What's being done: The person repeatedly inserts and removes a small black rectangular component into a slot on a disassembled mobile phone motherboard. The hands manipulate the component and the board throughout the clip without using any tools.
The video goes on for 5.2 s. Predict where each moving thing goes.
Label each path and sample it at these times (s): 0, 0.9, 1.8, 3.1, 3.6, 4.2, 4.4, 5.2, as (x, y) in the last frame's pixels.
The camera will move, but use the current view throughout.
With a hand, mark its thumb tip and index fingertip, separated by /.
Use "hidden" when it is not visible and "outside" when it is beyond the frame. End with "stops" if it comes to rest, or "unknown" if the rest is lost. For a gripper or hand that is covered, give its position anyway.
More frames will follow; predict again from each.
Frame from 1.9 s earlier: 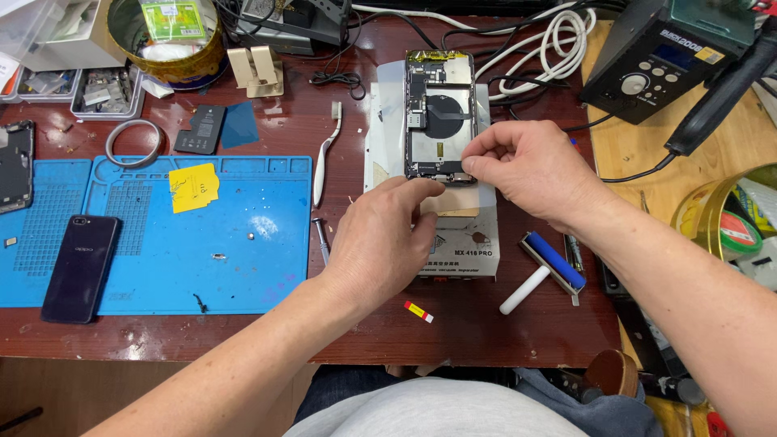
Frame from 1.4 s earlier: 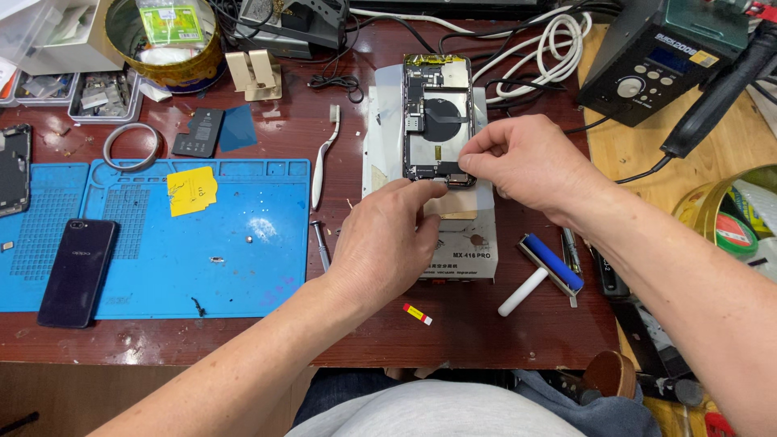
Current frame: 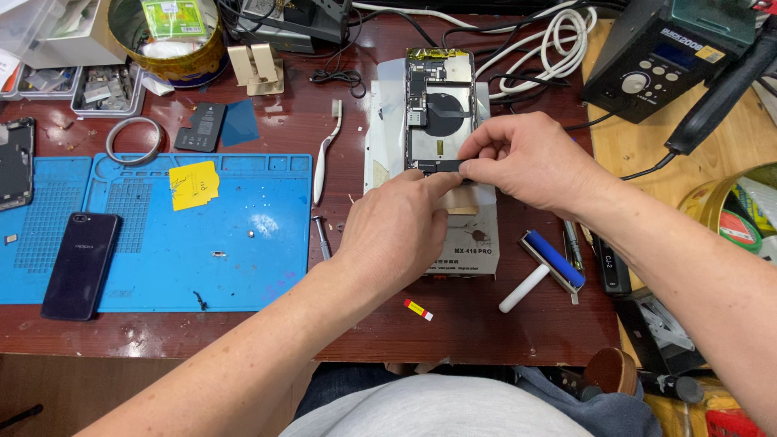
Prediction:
small black rectangular phone component: (450, 166) (454, 167) (495, 153) (455, 179) (453, 177) (452, 179) (456, 179) (463, 180)
left hand: (434, 209)/(455, 177) (436, 203)/(452, 173) (440, 163)/(447, 160) (437, 155)/(449, 147) (440, 153)/(449, 149) (437, 156)/(448, 148) (448, 174)/(446, 162) (446, 177)/(453, 168)
right hand: (466, 170)/(464, 165) (466, 169)/(464, 164) (519, 153)/(510, 133) (470, 184)/(469, 173) (466, 187)/(466, 177) (463, 185)/(463, 176) (461, 185)/(465, 174) (477, 183)/(467, 172)

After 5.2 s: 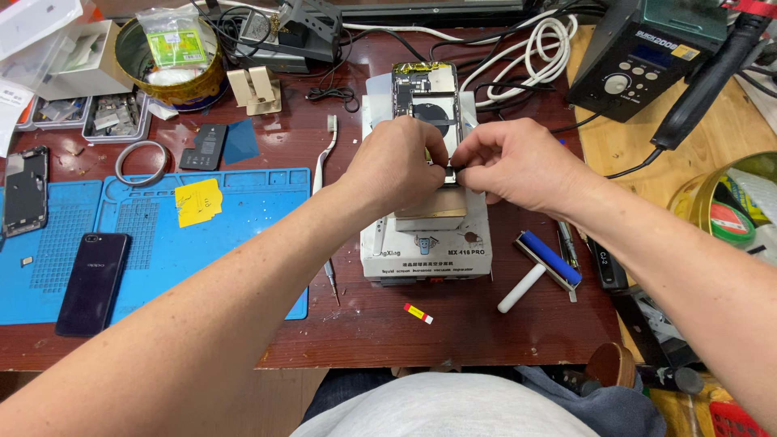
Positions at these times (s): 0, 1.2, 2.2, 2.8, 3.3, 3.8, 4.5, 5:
small black rectangular phone component: (449, 175) (448, 175) (448, 169) (457, 197) (459, 190) (454, 189) (445, 193) (445, 194)
left hand: (433, 174)/(439, 164) (441, 177)/(442, 165) (445, 177)/(439, 165) (453, 204)/(443, 199) (456, 198)/(449, 198) (451, 198)/(445, 199) (438, 196)/(437, 165) (437, 198)/(435, 167)
right hand: (462, 177)/(453, 168) (478, 182)/(464, 153) (481, 172)/(469, 147) (472, 208)/(460, 201) (473, 198)/(468, 191) (482, 183)/(481, 171) (467, 157)/(478, 152) (468, 162)/(481, 152)

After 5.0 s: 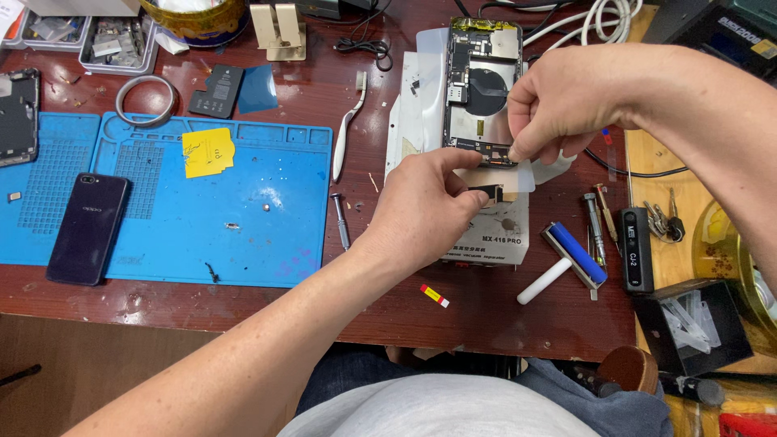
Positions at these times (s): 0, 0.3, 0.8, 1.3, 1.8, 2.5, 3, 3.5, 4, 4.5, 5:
small black rectangular phone component: (488, 193) (488, 193) (501, 159) (497, 169) (496, 168) (498, 166) (494, 166) (494, 166) (493, 168) (490, 174) (488, 177)
left hand: (480, 198)/(479, 160) (482, 198)/(479, 162) (492, 159)/(488, 152) (486, 160)/(487, 152) (482, 164)/(487, 153) (487, 164)/(482, 141) (481, 164)/(479, 151) (480, 166)/(481, 151) (479, 168)/(479, 157) (483, 175)/(475, 166) (480, 178)/(473, 167)
right hand: (514, 157)/(532, 148) (511, 155)/(529, 148) (541, 129)/(522, 120) (518, 168)/(508, 159) (516, 167)/(507, 160) (522, 163)/(515, 140) (504, 168)/(516, 149) (509, 167)/(505, 162) (509, 175)/(507, 164) (501, 177)/(501, 168) (499, 183)/(498, 172)

